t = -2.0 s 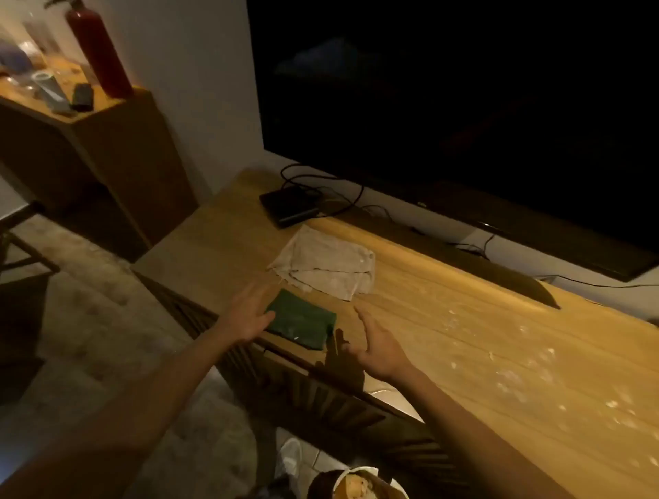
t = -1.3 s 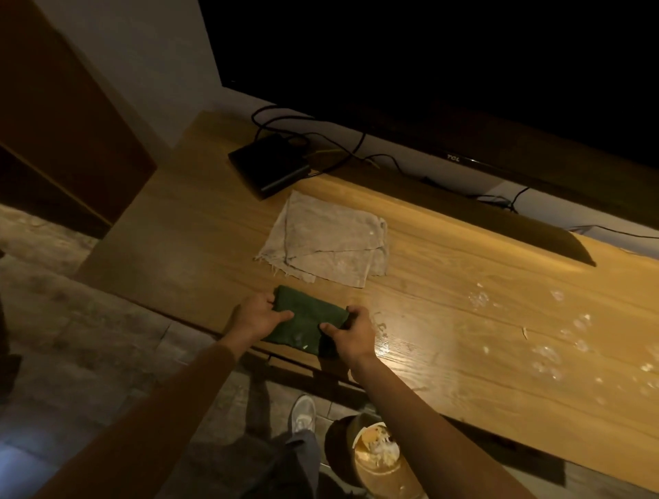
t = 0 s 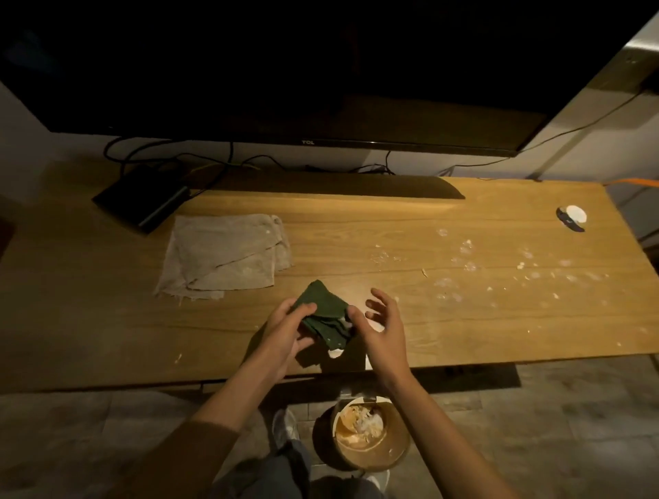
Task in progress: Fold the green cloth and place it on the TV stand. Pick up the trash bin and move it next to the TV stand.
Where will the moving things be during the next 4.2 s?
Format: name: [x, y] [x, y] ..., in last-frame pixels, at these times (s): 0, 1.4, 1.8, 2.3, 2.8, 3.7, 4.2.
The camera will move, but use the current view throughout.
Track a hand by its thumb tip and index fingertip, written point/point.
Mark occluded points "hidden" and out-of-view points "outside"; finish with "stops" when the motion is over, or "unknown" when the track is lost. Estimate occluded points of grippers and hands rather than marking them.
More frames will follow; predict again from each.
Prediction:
green cloth: [325, 314] [422, 340] stops
round beige trash bin: [370, 433] [370, 433] [370, 433] [370, 433] [369, 432] [373, 450] [397, 482]
left hand: [316, 308]/[313, 302] [420, 334]/[410, 343] [414, 403]/[383, 390] [388, 495]/[349, 475] [375, 479]/[350, 485] outside outside
right hand: [350, 307]/[368, 289] [447, 337]/[455, 339] [471, 383]/[473, 391] [433, 444]/[432, 423] [405, 430]/[410, 415] [421, 444]/[414, 427] [466, 476]/[452, 456]

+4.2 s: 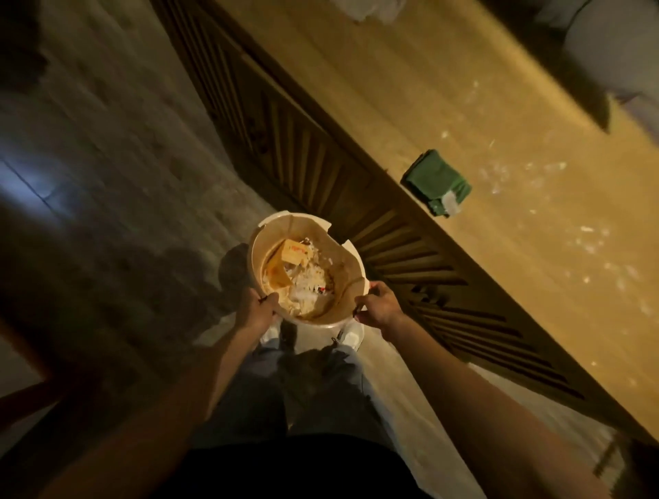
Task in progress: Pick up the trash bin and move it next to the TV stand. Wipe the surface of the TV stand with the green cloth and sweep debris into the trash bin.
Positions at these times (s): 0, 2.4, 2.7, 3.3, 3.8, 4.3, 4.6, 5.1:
green cloth: [436, 182] [466, 76] [436, 119] [380, 202] [546, 63] [538, 81] [488, 122] [400, 245]
round beige trash bin: [308, 270] [347, 240] [349, 244] [364, 249] [379, 248] [360, 254] [366, 258] [389, 276]
left hand: [280, 294]/[271, 291] [338, 252]/[325, 272] [333, 268]/[311, 276] [337, 264]/[328, 272] [368, 246]/[358, 266] [337, 264]/[333, 279] [345, 265]/[339, 281] [363, 274]/[359, 288]
right hand: [359, 303]/[362, 289] [474, 89]/[474, 60] [449, 134]/[444, 104] [405, 211]/[388, 183] [552, 79]/[557, 47] [548, 101]/[550, 68] [507, 140]/[500, 108] [432, 260]/[407, 233]

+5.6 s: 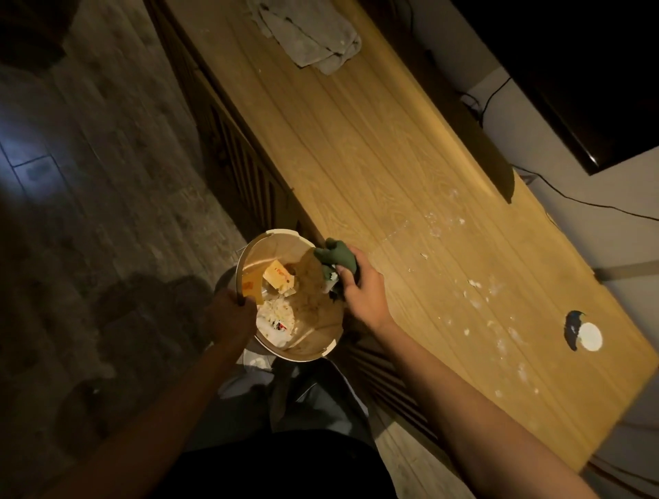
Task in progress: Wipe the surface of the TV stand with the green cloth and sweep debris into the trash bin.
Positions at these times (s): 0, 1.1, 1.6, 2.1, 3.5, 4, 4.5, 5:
green cloth: [337, 260] [482, 162] [410, 214] [310, 334] [465, 215] [331, 342] [379, 351] [530, 257]
round beige trash bin: [290, 296] [306, 304] [303, 314] [305, 328] [316, 336] [322, 356] [331, 380] [342, 374]
left hand: [250, 298]/[246, 302] [280, 305]/[266, 328] [275, 322]/[268, 338] [277, 341]/[269, 350] [282, 342]/[275, 355] [289, 358]/[286, 366] [292, 377]/[288, 390] [307, 379]/[303, 388]
right hand: [341, 267]/[342, 247] [485, 174]/[489, 160] [422, 234]/[414, 207] [326, 346]/[310, 320] [473, 235]/[473, 205] [350, 356]/[333, 324] [388, 359]/[385, 329] [537, 265]/[539, 249]

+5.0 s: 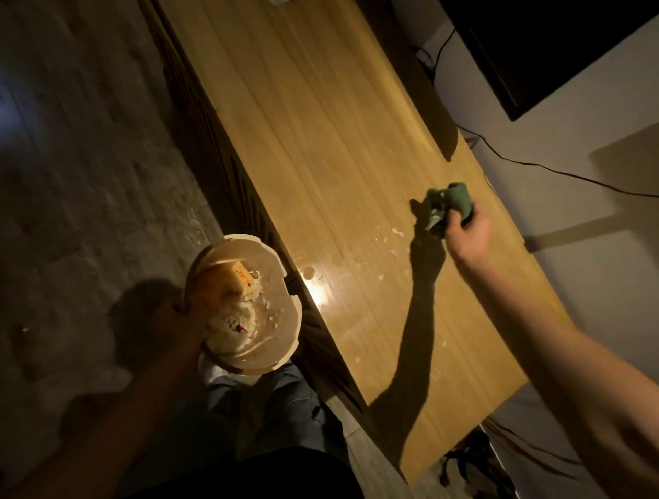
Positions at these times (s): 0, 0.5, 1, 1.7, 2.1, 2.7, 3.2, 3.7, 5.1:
green cloth: [450, 205] [472, 186] [374, 227] [282, 319] [408, 269] [500, 225] [414, 255] [258, 376] [483, 254]
round beige trash bin: [243, 303] [246, 307] [250, 311] [252, 339] [261, 348] [268, 341] [268, 344] [257, 360] [280, 372]
left hand: [200, 301]/[198, 310] [200, 307]/[197, 325] [205, 312]/[202, 330] [213, 335]/[204, 349] [215, 341]/[208, 360] [230, 342]/[220, 367] [230, 347]/[222, 362] [212, 367]/[206, 373] [240, 374]/[234, 396]
right hand: [453, 211]/[460, 197] [477, 203]/[482, 182] [381, 245]/[380, 219] [291, 334]/[291, 303] [414, 276]/[416, 258] [507, 241]/[511, 219] [422, 273]/[424, 248] [271, 389]/[259, 357] [492, 274]/[493, 247]

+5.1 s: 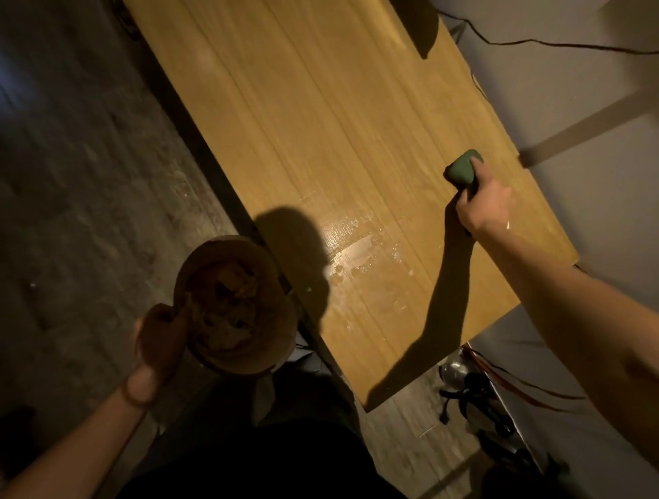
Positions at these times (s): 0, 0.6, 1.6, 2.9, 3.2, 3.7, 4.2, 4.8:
green cloth: [462, 170] [253, 298] [525, 225] [330, 313] [260, 399] [470, 314] [554, 249] [455, 297]
round beige trash bin: [235, 306] [230, 326] [257, 350] [256, 365] [257, 380] [277, 393] [288, 394] [288, 403]
left hand: [189, 306]/[184, 328] [188, 322]/[189, 343] [205, 350]/[203, 370] [209, 369]/[204, 385] [213, 388]/[204, 407] [232, 401]/[227, 424] [244, 409]/[243, 427] [249, 414]/[245, 428]
right hand: [472, 192]/[475, 160] [272, 322]/[264, 285] [536, 241]/[546, 216] [342, 337]/[336, 301] [274, 416]/[261, 378] [482, 335]/[481, 306] [557, 274]/[571, 246] [449, 319]/[468, 289]

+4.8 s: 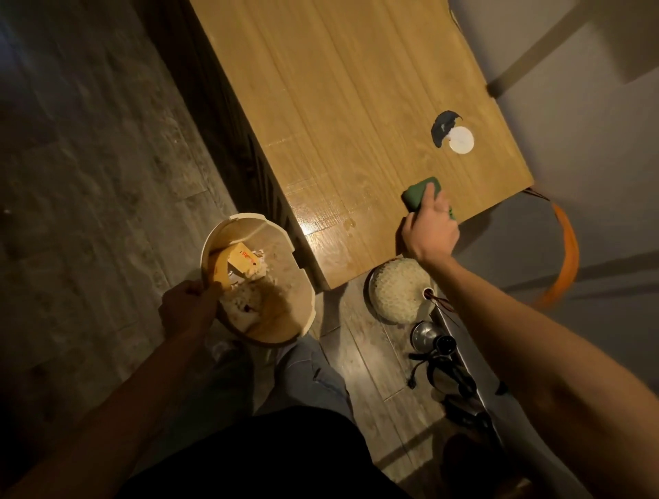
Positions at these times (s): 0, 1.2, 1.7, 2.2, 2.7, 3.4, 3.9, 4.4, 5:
green cloth: [420, 194] [381, 210] [420, 181] [226, 256] [378, 114] [189, 205] [188, 148] [127, 61] outside
round beige trash bin: [257, 280] [229, 306] [250, 268] [242, 257] [213, 224] [194, 181] [146, 180] [89, 91] outside
left hand: [218, 282]/[213, 294] [183, 307]/[175, 324] [202, 272]/[200, 283] [194, 261]/[191, 276] [164, 225]/[158, 234] [145, 190]/[147, 201] [91, 181]/[95, 197] [32, 85]/[32, 102] outside
right hand: [414, 215]/[432, 189] [389, 225]/[404, 195] [418, 202]/[429, 184] [233, 268]/[229, 248] [381, 129]/[396, 110] [203, 219]/[190, 193] [194, 153]/[194, 129] [128, 59]/[138, 44] outside

